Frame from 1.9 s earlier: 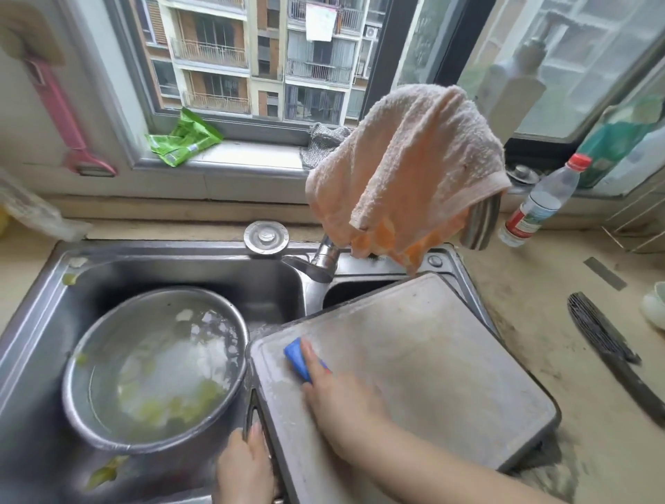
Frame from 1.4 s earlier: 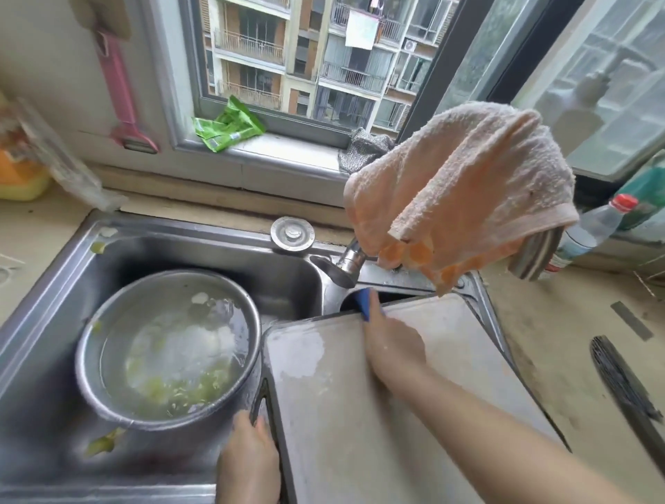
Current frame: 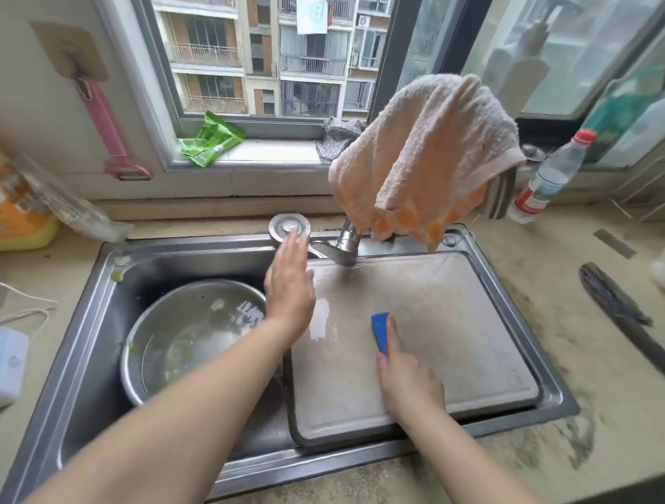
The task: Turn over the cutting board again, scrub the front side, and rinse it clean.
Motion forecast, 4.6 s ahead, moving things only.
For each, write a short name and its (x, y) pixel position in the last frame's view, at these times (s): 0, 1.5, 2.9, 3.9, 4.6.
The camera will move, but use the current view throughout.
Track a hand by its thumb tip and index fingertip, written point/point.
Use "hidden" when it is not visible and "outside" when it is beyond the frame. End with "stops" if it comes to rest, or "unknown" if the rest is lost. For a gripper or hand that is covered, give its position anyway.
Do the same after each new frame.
grey cutting board with handle: (403, 341) (391, 343) (438, 337) (510, 359) (537, 353)
blue and red scrub brush: (383, 343) (408, 366) (397, 336) (484, 380) (436, 317)
left hand: (306, 269)/(303, 231) (276, 353)/(306, 368) (337, 328)/(345, 336) (381, 381)/(401, 408) (419, 349)/(444, 385)
right hand: (380, 348)/(397, 312) (414, 384)/(425, 341) (403, 345)/(385, 303) (487, 399)/(461, 345) (437, 318)/(423, 303)

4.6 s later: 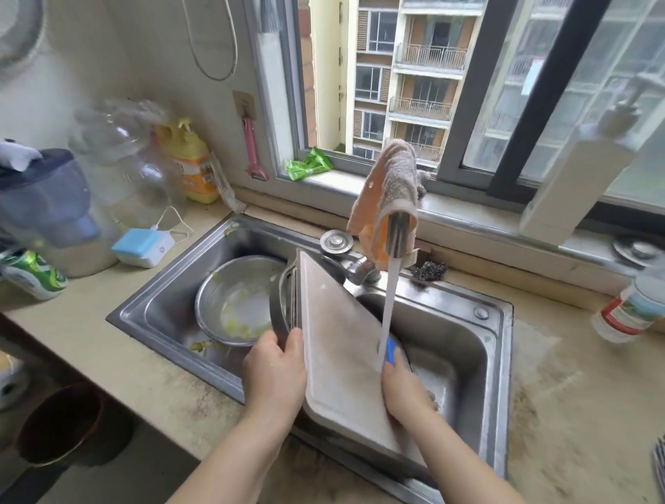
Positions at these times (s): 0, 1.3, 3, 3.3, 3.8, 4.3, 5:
grey cutting board with handle: (348, 364) (344, 325) (261, 339) (244, 345) (261, 366) (268, 366) (258, 383)
blue and red scrub brush: (391, 355) (415, 381) (363, 340) (384, 332) (399, 321) (326, 377) (308, 433)
left hand: (290, 322)/(290, 355) (290, 319)/(289, 343) (188, 337)/(184, 354) (177, 346)/(183, 367) (175, 385)/(176, 396) (178, 370)/(186, 391) (183, 362)/(187, 381)
right hand: (384, 352)/(391, 340) (411, 386)/(424, 380) (354, 361)/(370, 327) (385, 339)/(396, 328) (396, 334)/(409, 323) (328, 392)/(338, 352) (312, 455)/(323, 402)

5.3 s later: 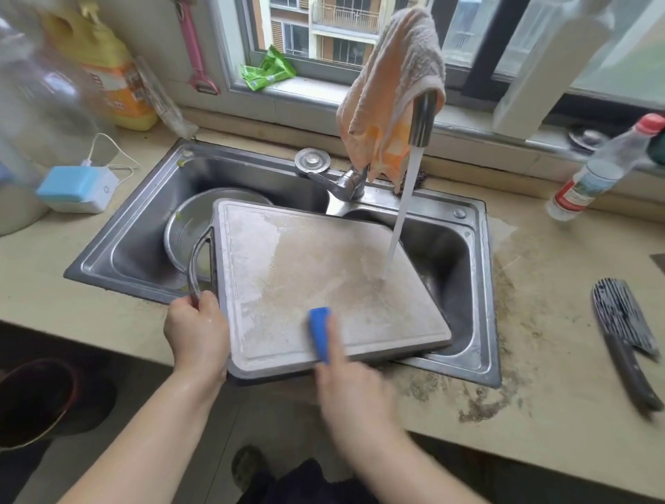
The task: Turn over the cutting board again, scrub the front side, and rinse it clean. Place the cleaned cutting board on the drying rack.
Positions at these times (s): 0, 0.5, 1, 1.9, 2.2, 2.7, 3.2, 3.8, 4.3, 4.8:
grey cutting board with handle: (324, 286) (325, 286) (322, 283) (354, 265) (354, 265) (354, 265) (354, 265) (334, 296) (327, 282) (332, 268)
blue and red scrub brush: (322, 341) (350, 327) (353, 266) (457, 264) (464, 253) (473, 252) (588, 345) (621, 374) stops
left hand: (201, 294)/(212, 311) (199, 300)/(209, 315) (194, 311)/(204, 321) (300, 130)/(329, 144) (318, 149)/(327, 169) (307, 289)/(290, 265) (316, 302)/(307, 281) (227, 305)/(200, 288) (198, 296)/(194, 288) (207, 236)/(204, 244)
right hand: (330, 362)/(342, 314) (347, 349)/(357, 306) (356, 280)/(361, 252) (435, 278)/(453, 259) (447, 275)/(464, 247) (459, 271)/(468, 253) (561, 360)/(571, 363) (463, 313)/(478, 286) (422, 290)/(439, 270) (433, 275)/(445, 266)

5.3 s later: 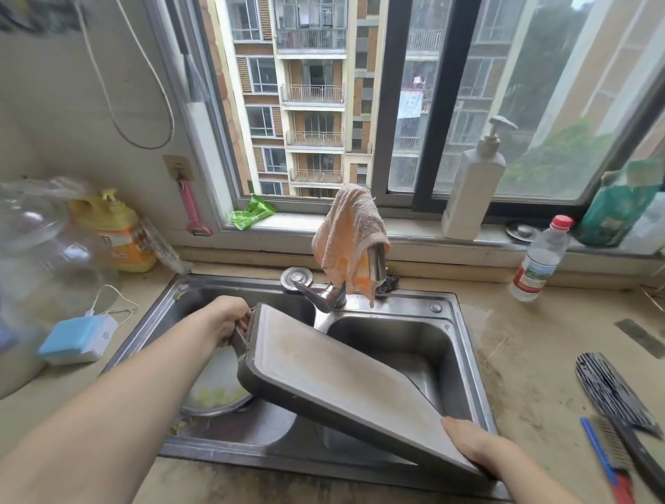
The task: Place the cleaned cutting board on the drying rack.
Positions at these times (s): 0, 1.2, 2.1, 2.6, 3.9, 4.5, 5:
grey cutting board with handle: (353, 390) (346, 405) (530, 270) (478, 237) (646, 209) outside outside
left hand: (243, 318)/(249, 318) (227, 347)/(233, 361) (410, 208)/(398, 229) (367, 201)/(362, 220) (529, 198)/(512, 218) (649, 187)/(599, 201) (640, 193)/(594, 213)
right hand: (451, 408)/(447, 406) (471, 417)/(474, 432) (612, 291)/(588, 315) (540, 268)/(527, 273) outside outside outside

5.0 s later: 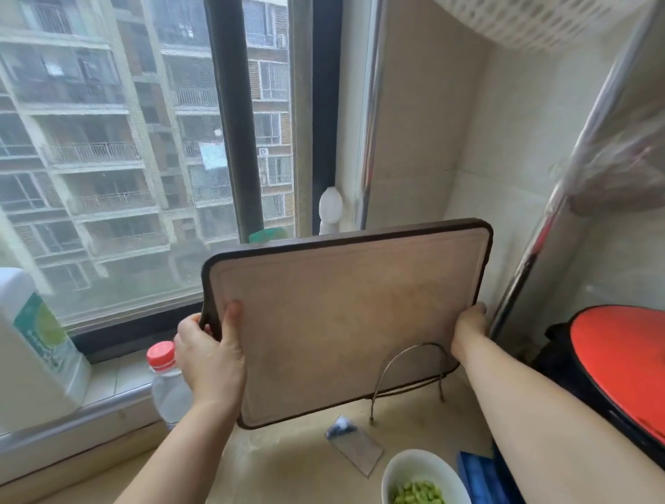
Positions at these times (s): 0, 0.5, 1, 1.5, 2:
grey cutting board with handle: (348, 322) (363, 316) (383, 312) (380, 313) (391, 320)
wire drying rack: (408, 377) (408, 377) (391, 382) (383, 392) (384, 397)
left hand: (234, 295)/(217, 323) (258, 288)/(239, 316) (269, 289)/(250, 307) (264, 267)/(241, 288) (270, 276)/(242, 289)
right hand: (478, 311)/(468, 314) (485, 316)/(476, 326) (432, 346)/(427, 359) (425, 363)/(434, 388) (421, 376)/(431, 395)

